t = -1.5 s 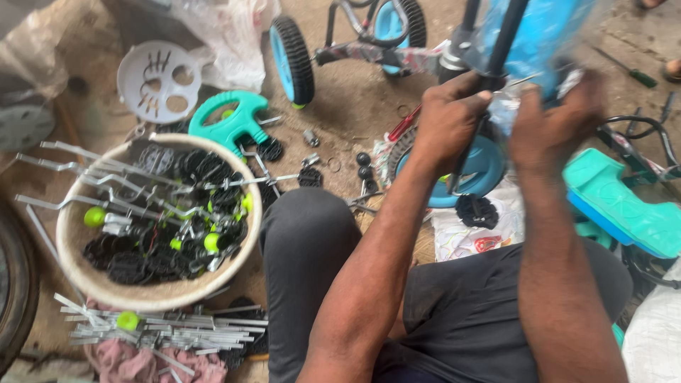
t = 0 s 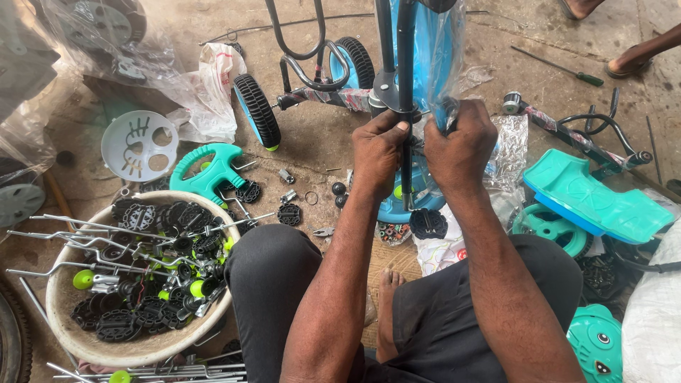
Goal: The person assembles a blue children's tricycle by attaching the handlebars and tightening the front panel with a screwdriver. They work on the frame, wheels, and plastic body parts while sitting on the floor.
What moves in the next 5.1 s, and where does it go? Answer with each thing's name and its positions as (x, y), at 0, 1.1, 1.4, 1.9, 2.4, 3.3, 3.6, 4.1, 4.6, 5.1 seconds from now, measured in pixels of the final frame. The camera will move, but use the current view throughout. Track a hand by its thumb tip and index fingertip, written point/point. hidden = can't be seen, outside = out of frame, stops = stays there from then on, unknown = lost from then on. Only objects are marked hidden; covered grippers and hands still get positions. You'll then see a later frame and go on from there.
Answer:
blue tricycle with animal-face panel: (392, 96) (396, 104) (394, 98) (357, 100) (351, 94) (380, 85) (381, 88) (386, 92) (420, 82) (449, 85)
left hand: (407, 126)/(412, 109) (407, 139)/(412, 134) (408, 135)/(415, 136) (362, 145)/(346, 138) (370, 140)/(374, 149) (396, 116)/(415, 134) (394, 117)/(413, 138) (412, 121)/(418, 151) (467, 101)/(476, 126) (491, 111)/(478, 147)
right hand: (431, 118)/(443, 110) (421, 146)/(441, 130) (415, 136)/(436, 125) (405, 129)/(414, 120) (407, 116)/(414, 92) (428, 91)/(440, 90) (426, 93)/(436, 87) (434, 94)/(434, 87) (497, 67)/(496, 73) (518, 92)/(522, 75)

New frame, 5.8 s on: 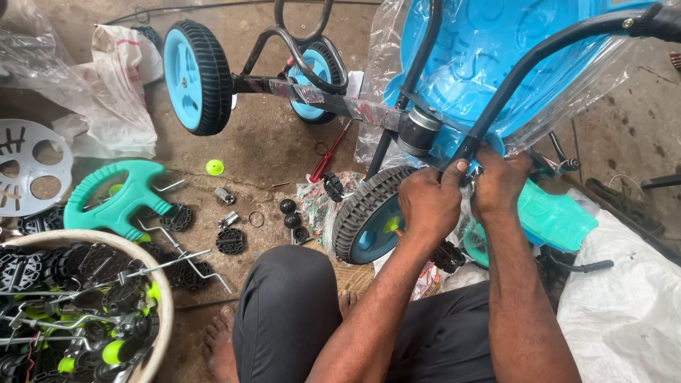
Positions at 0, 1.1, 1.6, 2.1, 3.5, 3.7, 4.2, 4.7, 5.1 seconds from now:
blue tricycle with animal-face panel: (426, 126) (366, 125) (311, 121) (294, 128) (247, 149) stops
left hand: (463, 163)/(445, 191) (397, 162)/(390, 189) (343, 189)/(341, 177) (321, 191)/(317, 188) (215, 239)/(211, 220) (207, 241)/(209, 224) (217, 239)/(209, 216) (222, 235)/(217, 215) (222, 236)/(217, 216)
right hand: (479, 148)/(475, 148) (409, 164)/(421, 146) (322, 167)/(348, 144) (307, 180)/(330, 159) (288, 222)/(288, 213) (297, 217)/(287, 208) (293, 214)/(288, 208) (288, 213)/(289, 212) (286, 214)/(286, 209)

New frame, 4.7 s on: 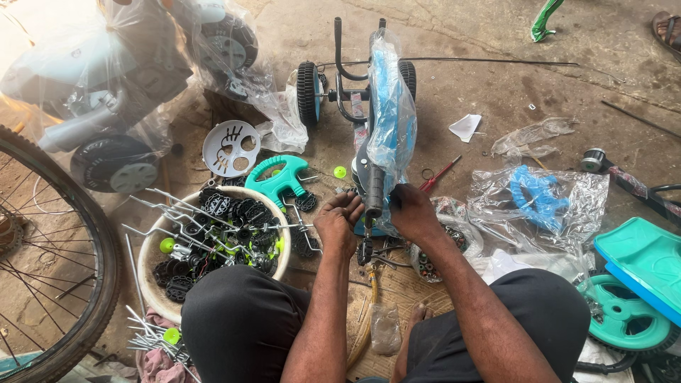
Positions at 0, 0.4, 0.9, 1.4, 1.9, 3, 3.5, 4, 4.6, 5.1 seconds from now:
left hand: (344, 208)/(345, 193) (344, 208)/(345, 194) (346, 198)/(350, 187) (358, 191)/(359, 184) (359, 195)/(363, 194) (363, 195)/(364, 195) (356, 192)/(360, 190) (366, 200)/(364, 191) (359, 206)/(358, 195) (360, 199)/(358, 194)

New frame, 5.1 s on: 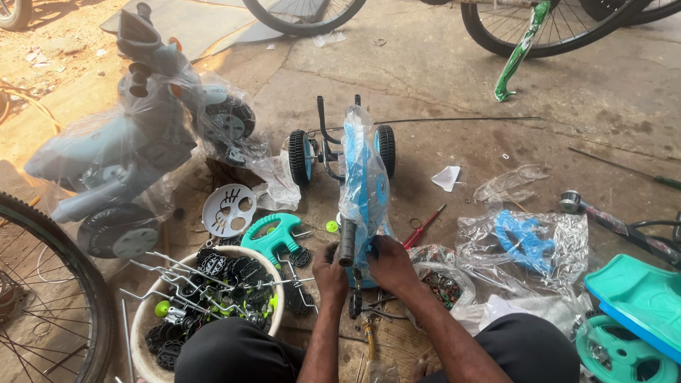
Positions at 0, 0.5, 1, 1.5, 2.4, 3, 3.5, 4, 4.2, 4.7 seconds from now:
blue tricycle with animal-face panel: (355, 206) (355, 206) (359, 206) (335, 215) (332, 205) stops
small metal screw: hidden hidden hidden hidden hidden hidden hidden (448, 275) (468, 279) (447, 263)
left hand: (344, 251)/(343, 246) (337, 245)/(335, 237) (374, 255)/(340, 204) (211, 196)/(247, 185) (412, 282)/(413, 275) (417, 303)/(420, 298) (421, 291)/(422, 284) (440, 280)/(442, 272) (439, 278)/(440, 272) (444, 260)/(449, 261)
right hand: (370, 252)/(372, 247) (371, 251)/(372, 245) (384, 230)/(385, 228) (402, 220)/(403, 213) (458, 264)/(454, 255) (445, 285)/(445, 287) (446, 277)/(439, 272) (461, 278)/(457, 277) (476, 277)/(470, 273) (452, 273)/(448, 266)

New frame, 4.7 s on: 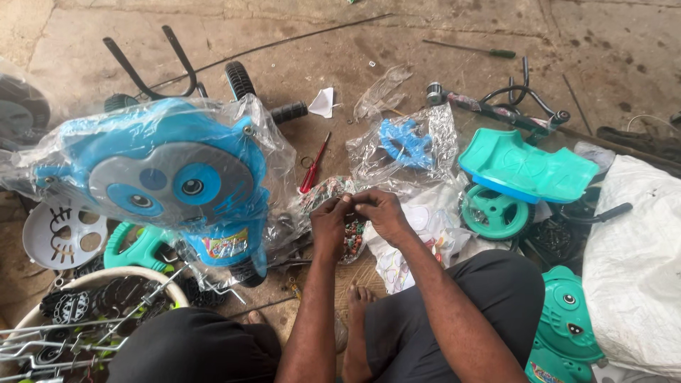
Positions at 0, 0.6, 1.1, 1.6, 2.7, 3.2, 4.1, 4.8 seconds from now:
left hand: (346, 197)/(352, 196) (330, 227)/(331, 232) (336, 232)/(337, 236) (342, 232)/(344, 234) (344, 233)/(347, 235) (346, 233)/(348, 235) (348, 226)/(350, 221) (352, 206)/(350, 201)
right hand: (358, 207)/(352, 201) (358, 213)/(356, 210) (354, 206)/(357, 206) (362, 212)/(365, 208) (366, 214)/(367, 212) (367, 216)/(365, 214) (357, 211)/(360, 209) (384, 213)/(376, 197)

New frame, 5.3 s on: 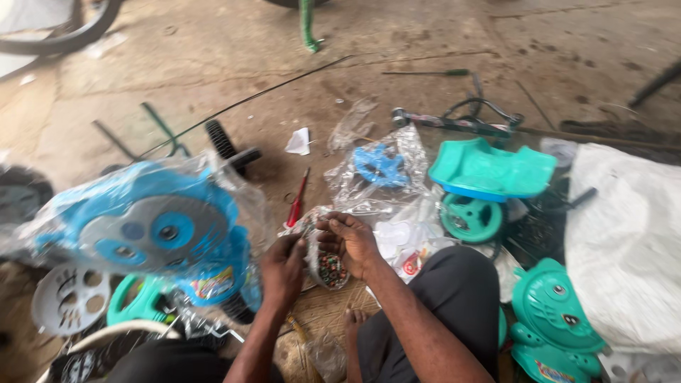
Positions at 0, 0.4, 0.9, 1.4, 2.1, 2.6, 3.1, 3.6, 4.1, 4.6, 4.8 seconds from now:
blue tricycle with animal-face panel: (165, 229) (165, 229) (165, 229) (165, 229) (180, 233) (175, 238) (194, 229) (191, 237) (153, 202) (169, 226) (184, 225)
small metal screw: (317, 226) (308, 228) (310, 235) (297, 242) hidden hidden hidden hidden hidden hidden hidden
left hand: (301, 243)/(302, 239) (302, 238)/(301, 236) (303, 245)/(305, 239) (300, 246)/(305, 244) (246, 276)/(232, 253) (260, 277)/(258, 268) (207, 328)/(210, 322) (207, 297)/(206, 290) (183, 306)/(187, 302) (179, 321)/(185, 318) (182, 318)/(190, 318)
right hand: (333, 221)/(328, 215) (322, 228)/(316, 223) (318, 229)/(313, 225) (304, 241)/(298, 237) (278, 255)/(273, 254) (268, 262)/(265, 273) (287, 265)/(300, 255) (282, 272)/(285, 269) (287, 273)/(286, 264) (287, 284)/(287, 279) (287, 282)/(286, 281)

